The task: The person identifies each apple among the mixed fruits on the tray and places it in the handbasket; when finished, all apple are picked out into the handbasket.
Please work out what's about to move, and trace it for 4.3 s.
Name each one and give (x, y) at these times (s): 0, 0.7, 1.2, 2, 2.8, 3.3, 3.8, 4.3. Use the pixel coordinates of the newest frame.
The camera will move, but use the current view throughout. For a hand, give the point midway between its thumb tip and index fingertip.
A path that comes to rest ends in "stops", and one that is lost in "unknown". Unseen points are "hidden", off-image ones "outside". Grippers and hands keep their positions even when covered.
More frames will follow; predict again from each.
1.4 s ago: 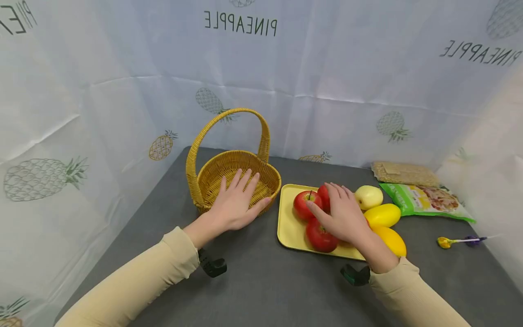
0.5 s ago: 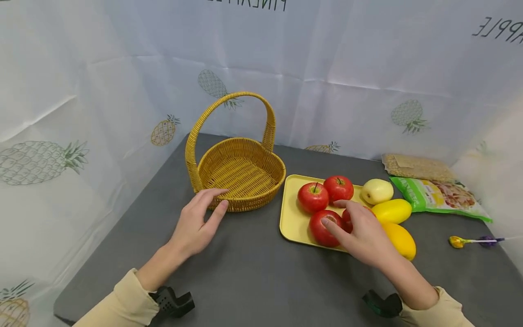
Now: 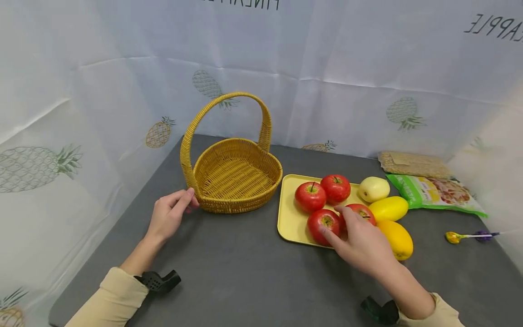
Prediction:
red apple: (324, 227) (324, 227) (319, 227) (310, 225) (288, 206) (281, 191) (275, 179) (268, 173)
left hand: (192, 200) (188, 179) (197, 180) (197, 188) (198, 187) (197, 191) stops
right hand: (329, 221) (322, 223) (318, 222) (312, 224) (291, 203) (284, 187) (277, 175) (270, 169)

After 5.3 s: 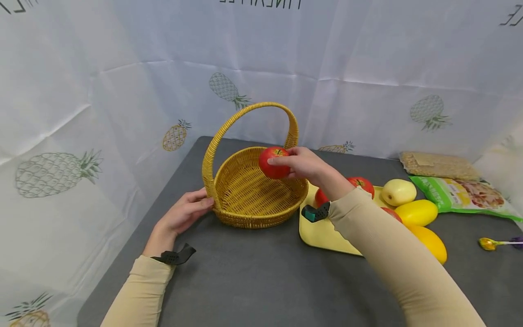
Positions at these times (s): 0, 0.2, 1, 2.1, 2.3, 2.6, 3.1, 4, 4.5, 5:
red apple: (275, 163) (275, 163) (261, 164) (260, 172) stops
right hand: (276, 157) (273, 158) (261, 162) (261, 165) (264, 163) (269, 164) (282, 172) (308, 181) (318, 185) (329, 186)

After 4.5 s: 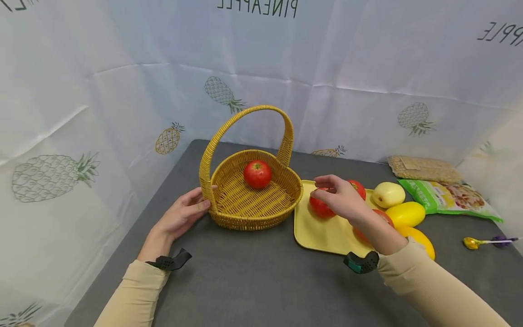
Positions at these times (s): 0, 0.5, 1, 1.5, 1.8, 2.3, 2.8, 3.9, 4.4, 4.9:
right hand: (314, 187) (325, 188) (333, 189) (332, 189) (330, 190) (328, 192) (324, 191) (318, 199) (317, 203) (314, 208)

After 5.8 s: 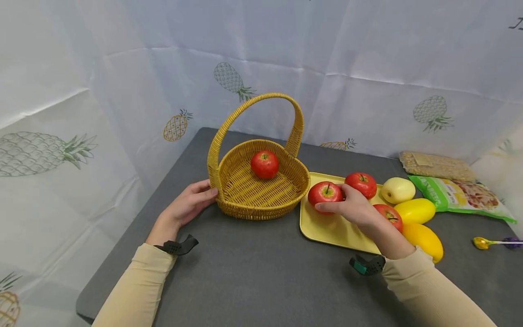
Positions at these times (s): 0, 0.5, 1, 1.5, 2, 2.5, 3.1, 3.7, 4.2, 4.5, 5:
red apple: (325, 197) (331, 189) (330, 185) (320, 180) (310, 181) (305, 180) (294, 179) (284, 176) (280, 180) (275, 182) (269, 182)
right hand: (325, 198) (331, 191) (331, 184) (321, 178) (310, 180) (306, 179) (294, 177) (285, 175) (280, 177) (275, 178) (269, 179)

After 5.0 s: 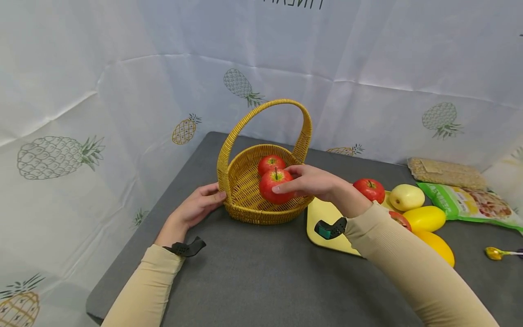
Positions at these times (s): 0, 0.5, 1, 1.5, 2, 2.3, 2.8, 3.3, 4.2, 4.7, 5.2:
red apple: (277, 186) (274, 184) (270, 184) (265, 183) (258, 183) (257, 181) (251, 181) (245, 183) stops
right hand: (277, 183) (275, 180) (271, 178) (264, 178) (259, 178) (258, 176) (252, 179) (246, 181) (246, 175) (253, 170) (254, 174)

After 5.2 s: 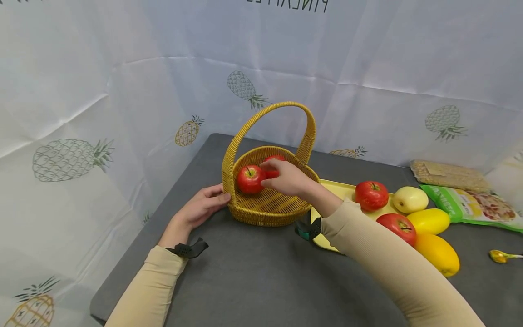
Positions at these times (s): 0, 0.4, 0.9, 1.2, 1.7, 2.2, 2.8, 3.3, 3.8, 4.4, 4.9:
red apple: (397, 230) (397, 230) (397, 230) (397, 230) (397, 230) (404, 224) (382, 220) (373, 221) (366, 217) (366, 218) (366, 213)
right hand: (260, 175) (270, 174) (304, 181) (335, 185) (382, 202) (399, 220) (372, 220) (364, 222) (357, 221) stops

